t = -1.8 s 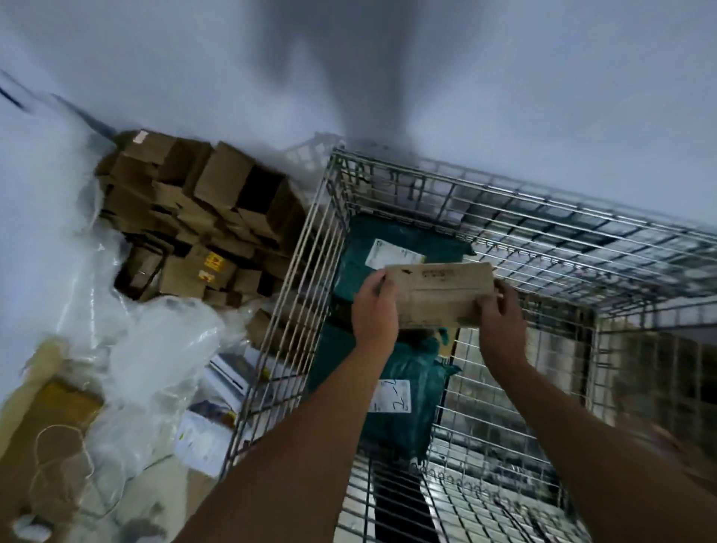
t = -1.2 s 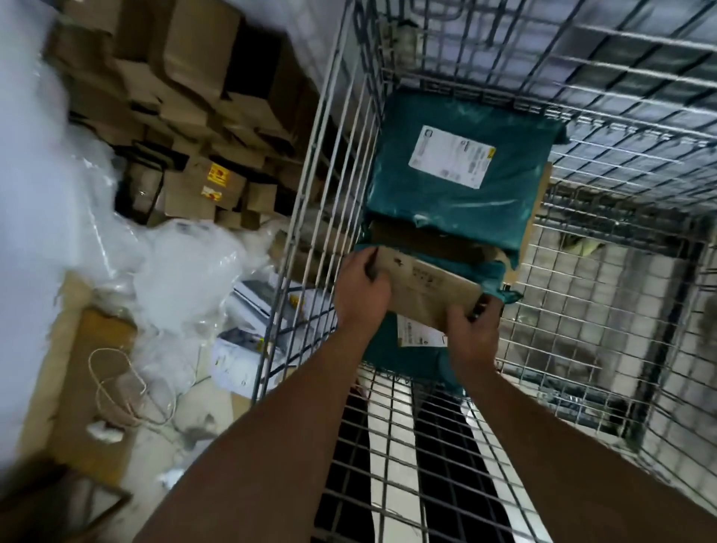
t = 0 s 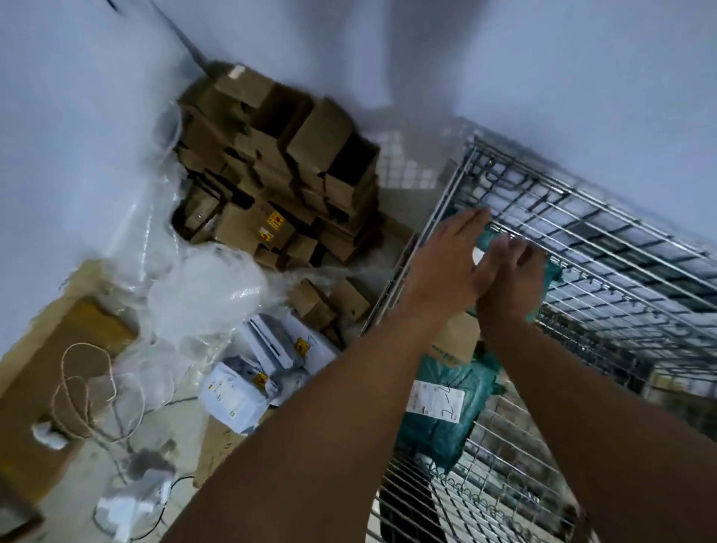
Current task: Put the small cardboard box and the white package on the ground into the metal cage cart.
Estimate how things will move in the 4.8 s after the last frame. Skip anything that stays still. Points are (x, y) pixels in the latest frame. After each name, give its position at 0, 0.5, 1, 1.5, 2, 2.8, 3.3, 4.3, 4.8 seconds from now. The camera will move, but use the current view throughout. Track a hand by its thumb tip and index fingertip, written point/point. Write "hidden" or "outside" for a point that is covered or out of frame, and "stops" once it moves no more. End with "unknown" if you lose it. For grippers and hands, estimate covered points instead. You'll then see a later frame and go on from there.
large flat white mailer: (269, 345) (266, 345) (264, 345) (267, 348) (243, 268) (527, 178) (442, 283) (480, 268) (468, 275)
left hand: (498, 239)/(482, 212) (199, 291)/(224, 297) (234, 358)/(254, 356) (251, 351)/(264, 357) (217, 289)/(233, 285) (541, 251)/(527, 234) (480, 337)/(482, 326) (420, 262)/(449, 266) (200, 329)/(226, 325)
right hand: (518, 241)/(513, 247) (274, 238)/(291, 234) (272, 346)/(293, 338) (268, 349)/(272, 356) (246, 275)/(251, 276) (558, 253)/(554, 241) (501, 337)/(504, 319) (433, 259)/(425, 242) (270, 277)/(276, 287)

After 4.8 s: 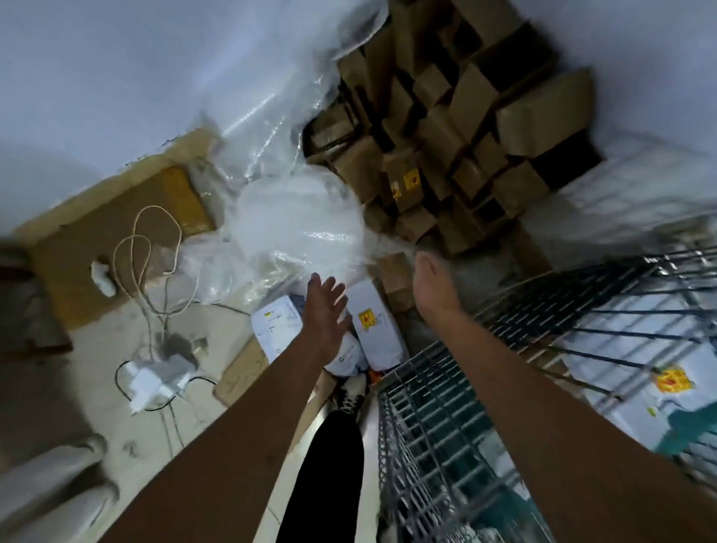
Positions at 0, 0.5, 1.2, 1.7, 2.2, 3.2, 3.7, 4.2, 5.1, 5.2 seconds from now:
white package with yellow sticker and handwriting: (374, 325) (371, 320) (370, 322) (372, 322) (373, 215) (543, 507) (481, 453) (480, 445) stops
left hand: (318, 274)/(337, 278) (351, 328)/(364, 338) (367, 331)/(378, 336) (358, 334)/(367, 337) (357, 241)/(357, 238) outside (526, 511)/(527, 501) (450, 278)/(468, 276) (391, 285)/(402, 295) (391, 284)/(402, 293)
right hand: (419, 254)/(410, 265) (379, 341)/(398, 331) (376, 345)/(389, 335) (373, 344)/(380, 342) (403, 230)/(402, 225) outside (521, 497)/(514, 464) (535, 268)/(541, 241) (406, 284)/(418, 283) (410, 284)/(418, 284)

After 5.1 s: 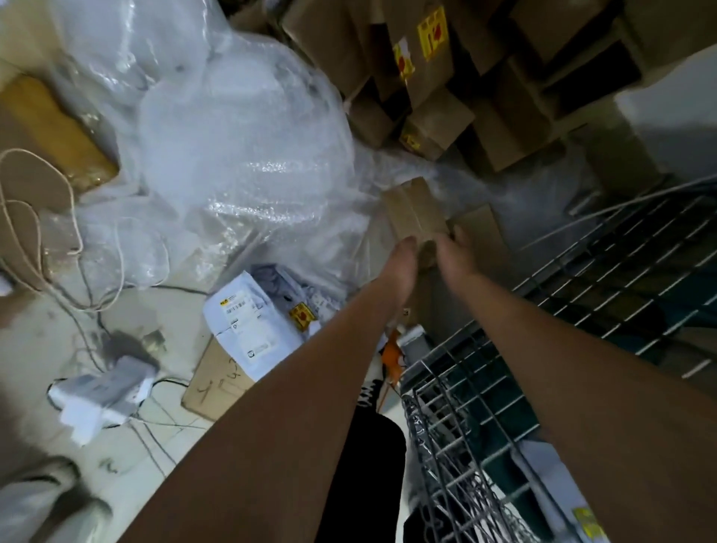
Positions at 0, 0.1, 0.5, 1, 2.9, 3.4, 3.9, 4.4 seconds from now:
small taped cardboard box: (416, 218) (419, 219) (435, 205) outside (509, 513) (526, 526) stops
right hand: (431, 235)/(446, 226) (438, 233)/(446, 228) (470, 229)/(461, 232) unknown

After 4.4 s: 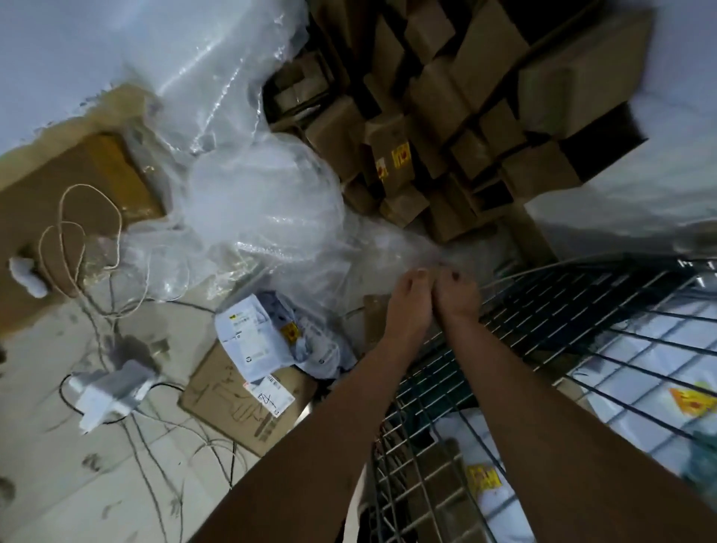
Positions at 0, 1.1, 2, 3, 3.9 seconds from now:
small cardboard box with black mark: hidden (417, 277) outside outside outside
left hand: (423, 273)/(438, 276) (396, 270)/(413, 284) outside outside outside
right hand: (443, 269)/(435, 280) (434, 282)/(427, 287) outside outside outside

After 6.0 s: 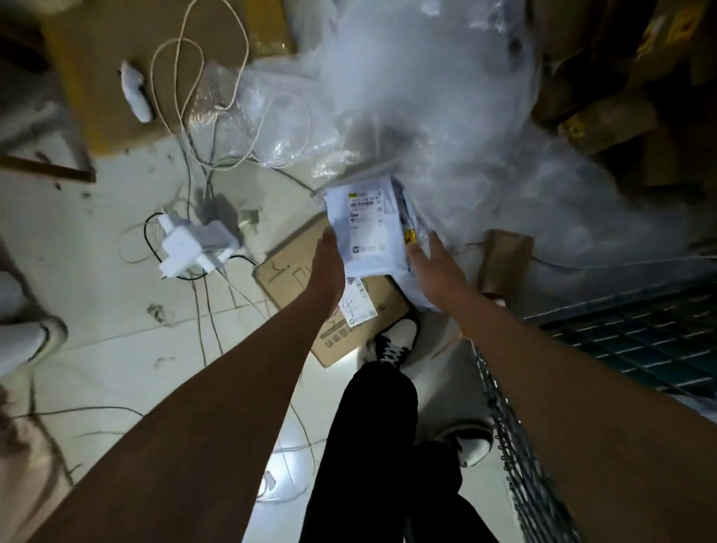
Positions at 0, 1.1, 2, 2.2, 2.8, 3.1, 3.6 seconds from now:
white package with shipping label: (369, 227) outside hidden hidden outside outside outside
left hand: (326, 229)/(329, 236) outside unknown
right hand: (408, 243)/(429, 233) outside unknown

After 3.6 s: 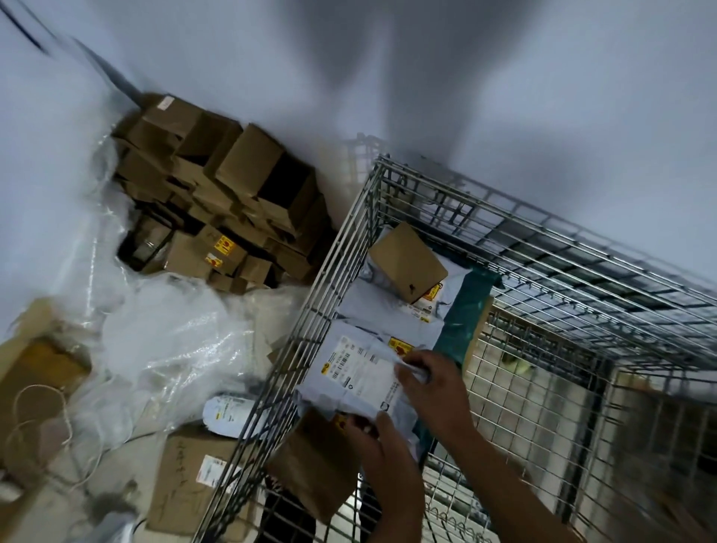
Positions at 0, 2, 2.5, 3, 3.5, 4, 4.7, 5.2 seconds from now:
crumpled white package with label: (235, 415) (235, 415) (234, 417) (235, 418) (230, 420) (222, 420) (76, 360) (95, 197)
left hand: (384, 408)/(363, 394) (119, 497)/(153, 485) unknown
right hand: (398, 367)/(400, 367) (192, 412)/(209, 412) (244, 413)/(254, 394) (235, 420)/(246, 401) (231, 411)/(237, 405) (220, 412)/(227, 405) (80, 350)/(97, 342) (76, 182)/(110, 179)

